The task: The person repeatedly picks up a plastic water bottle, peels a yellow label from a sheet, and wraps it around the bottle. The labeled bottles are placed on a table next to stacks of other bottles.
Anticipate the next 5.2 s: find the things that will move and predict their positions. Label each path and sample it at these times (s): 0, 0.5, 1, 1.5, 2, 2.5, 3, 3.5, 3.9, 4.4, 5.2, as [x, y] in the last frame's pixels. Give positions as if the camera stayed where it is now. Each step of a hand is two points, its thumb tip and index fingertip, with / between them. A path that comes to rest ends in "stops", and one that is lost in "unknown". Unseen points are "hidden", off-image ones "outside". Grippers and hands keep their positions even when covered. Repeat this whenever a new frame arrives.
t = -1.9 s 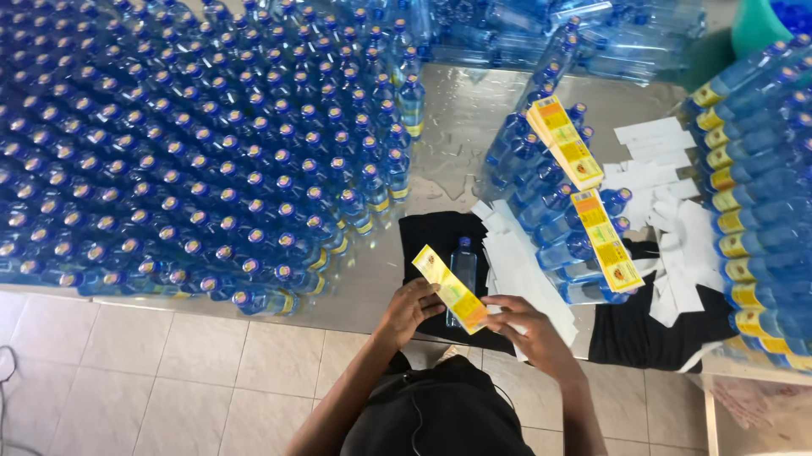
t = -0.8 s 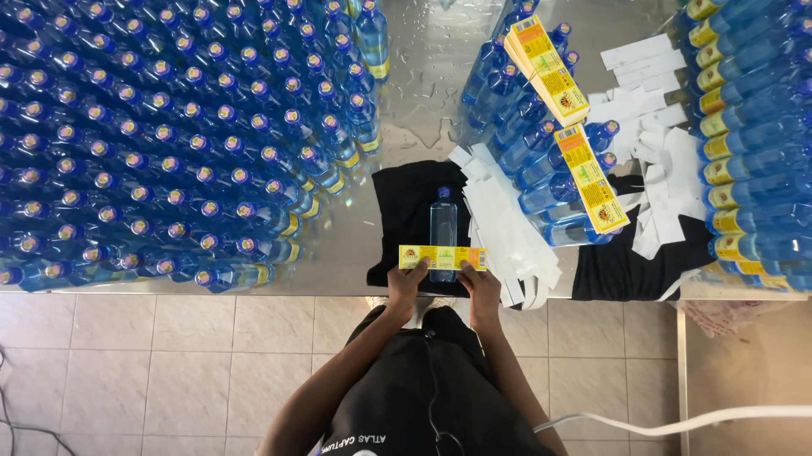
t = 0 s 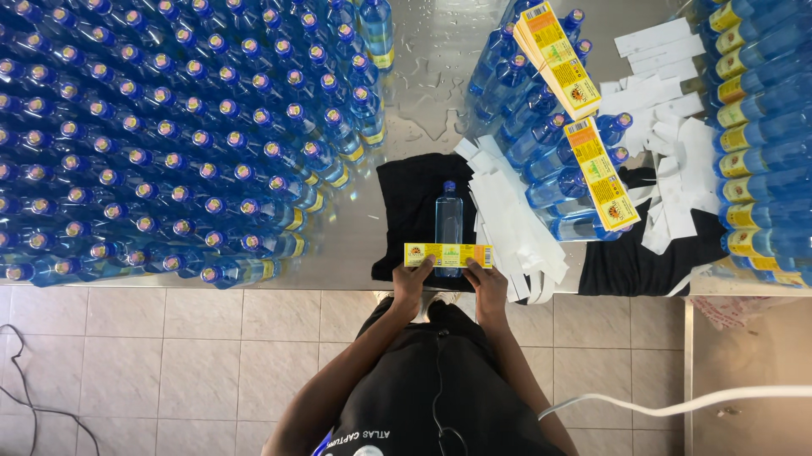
blue plastic water bottle: [449, 229] [449, 229] [444, 224] [438, 214] [441, 220] [374, 239] [310, 226] [320, 169] stops
yellow bottle label: [448, 256] [447, 256] [435, 248] [418, 235] [405, 229] hidden hidden hidden hidden hidden hidden
blue plastic water bottle: outside outside outside outside outside outside outside outside outside outside [441, 14]
left hand: [439, 255]/[434, 263] [440, 255]/[432, 258] [435, 251]/[429, 256] [409, 260]/[396, 236] [427, 258]/[410, 229] [390, 260]/[376, 231] [352, 260]/[326, 248] [411, 203]/[439, 183] [494, 79]/[470, 42] unknown
right hand: [467, 257]/[469, 260] [462, 264]/[492, 251] [434, 242]/[462, 237] [425, 241]/[436, 220] [409, 252]/[415, 210] [371, 264]/[380, 229] [316, 245]/[317, 214] [383, 253]/[386, 204] [525, 249]/[494, 237] [586, 388]/[576, 378] [587, 228]/[610, 209]

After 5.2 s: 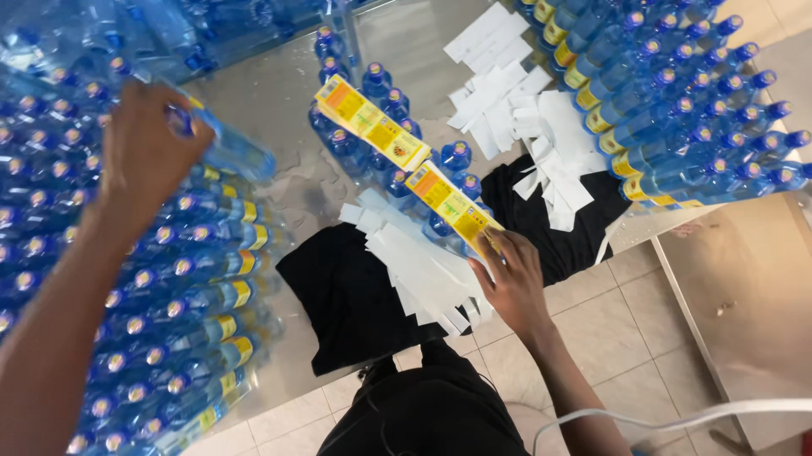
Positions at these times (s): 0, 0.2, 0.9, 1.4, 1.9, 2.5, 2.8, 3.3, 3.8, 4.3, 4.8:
blue plastic water bottle: [226, 144] [280, 275] [362, 297] [358, 298] [292, 369] stops
yellow bottle label: [454, 206] [455, 205] [459, 201] [458, 208] [379, 287] [360, 311] [348, 325] [346, 333] [342, 334] [377, 325] [349, 329]
left hand: [206, 124]/[193, 111] [269, 256]/[262, 252] [356, 243]/[353, 244] [341, 258]/[331, 250] [331, 288]/[342, 272] [342, 324]/[347, 310] [333, 327]/[343, 319] [327, 335]/[333, 324] [328, 329]/[337, 322] [354, 347]/[340, 302] [337, 351]/[329, 329]
right hand: [472, 262]/[482, 240] [473, 249]/[473, 239] [489, 234]/[487, 232] [490, 246]/[494, 243] [414, 304]/[421, 286] [349, 335]/[349, 313] [345, 343]/[339, 325] [333, 351]/[329, 331] [331, 354]/[330, 332] [385, 294]/[391, 275] [354, 349]/[350, 331]

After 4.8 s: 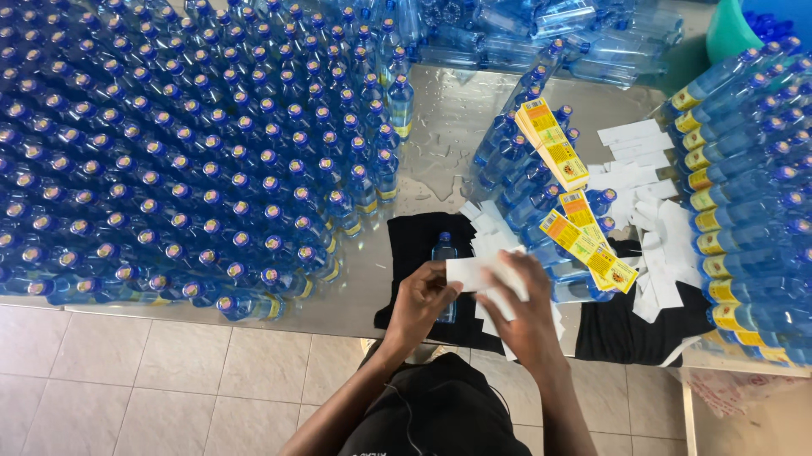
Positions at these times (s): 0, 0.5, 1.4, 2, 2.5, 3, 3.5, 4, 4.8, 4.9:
yellow bottle label: [480, 275] [482, 290] [475, 308] [489, 259] [469, 267] [479, 264] [497, 286] [520, 288] [503, 289] [505, 292]
left hand: [461, 287]/[459, 269] [471, 294]/[469, 281] [465, 277]/[462, 266] [444, 253]/[439, 241] [459, 248]/[450, 229] [431, 256]/[440, 250] [496, 278]/[500, 262] [481, 253]/[491, 254] [491, 269]/[500, 276] [483, 267]/[492, 271]
right hand: [480, 290]/[497, 268] [469, 294]/[474, 271] [472, 287]/[470, 271] [529, 272]/[520, 273] [515, 257]/[512, 246] [510, 262]/[507, 253] [507, 279]/[500, 272] [550, 304]/[552, 296] [512, 298]/[518, 287] [527, 304]/[525, 298]

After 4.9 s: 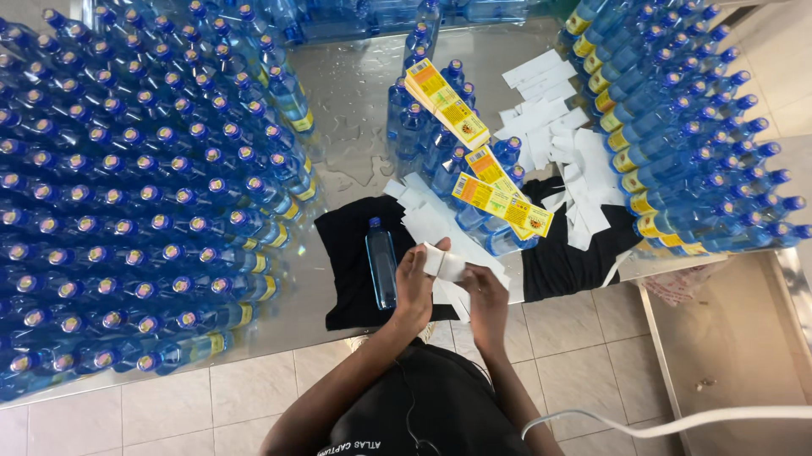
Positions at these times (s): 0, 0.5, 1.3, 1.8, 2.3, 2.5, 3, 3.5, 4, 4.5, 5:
yellow bottle label: [447, 266] [559, 298] [439, 296] [449, 296] [407, 291] [402, 296] [393, 286] [396, 302] [402, 269] [396, 286] [395, 289]
white label backing strip: [431, 260] [448, 252] [431, 201] [413, 172] stops
left hand: [421, 246]/[432, 247] [406, 223]/[412, 218] [414, 196]/[407, 187] [400, 199]/[383, 189] [396, 281]/[400, 272] [386, 277]/[395, 275] [383, 274]/[380, 272] [402, 284]/[395, 253] [380, 295]/[392, 294] [373, 289]/[371, 293] [372, 292]/[370, 296]
right hand: [469, 273]/[465, 268] [588, 330]/[578, 316] [473, 291]/[465, 296] [471, 295]/[462, 298] [418, 330]/[409, 324] [425, 334]/[410, 328] [443, 325]/[431, 316] [412, 287]/[417, 285] [420, 271]/[422, 268] [413, 283]/[416, 289] [412, 285]/[415, 290]

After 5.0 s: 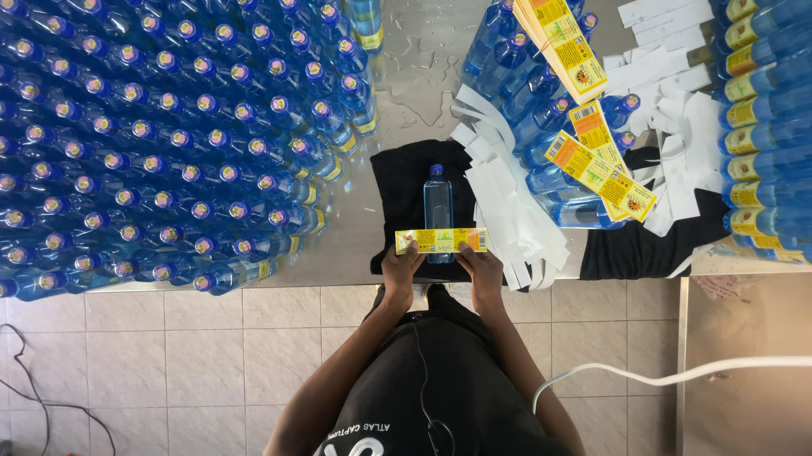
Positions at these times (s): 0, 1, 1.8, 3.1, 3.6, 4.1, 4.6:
blue plastic water bottle: [438, 214] [438, 214] [433, 212] [379, 216] [324, 195] stops
yellow bottle label: [440, 241] [440, 241] [430, 235] [372, 234] hidden hidden hidden
left hand: [415, 240]/[411, 243] [421, 241]/[416, 245] [418, 235]/[415, 239] [391, 243]/[359, 216] [361, 251]/[354, 238] [481, 111]/[477, 102] [585, 68]/[522, 55]
right hand: [460, 241]/[462, 245] [455, 246]/[463, 246] [425, 234]/[445, 228] [378, 234]/[401, 203] [354, 210]/[363, 170] [569, 206]/[616, 148] [580, 191]/[611, 140]

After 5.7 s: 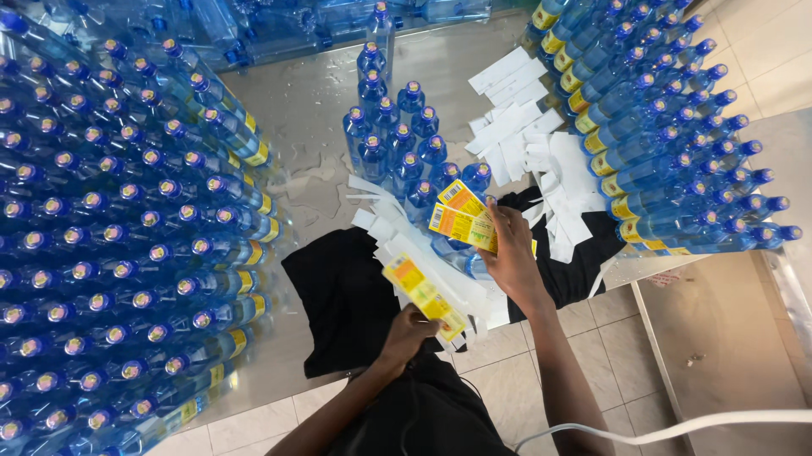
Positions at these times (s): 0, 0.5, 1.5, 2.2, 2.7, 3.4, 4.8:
stack of yellow labels: [425, 298] [442, 292] stops
yellow bottle label: [477, 232] [478, 222] [472, 225] [463, 216] [402, 281] [355, 315] [373, 339]
blue plastic water bottle: [379, 30] [379, 30] [357, 28] [289, 199] [346, 342] [299, 375] [299, 375]
left hand: [444, 321]/[433, 311] [450, 313]/[441, 317] [341, 29]/[350, 18] [287, 180]/[284, 168] [351, 278]/[343, 294] [323, 291]/[330, 279] [361, 325]/[364, 317]
right hand: [482, 250]/[489, 203] [476, 246]/[486, 206] [495, 281]/[509, 245] [478, 240]/[477, 231] [419, 294]/[421, 280] [371, 327]/[374, 307] [370, 316]/[367, 312]

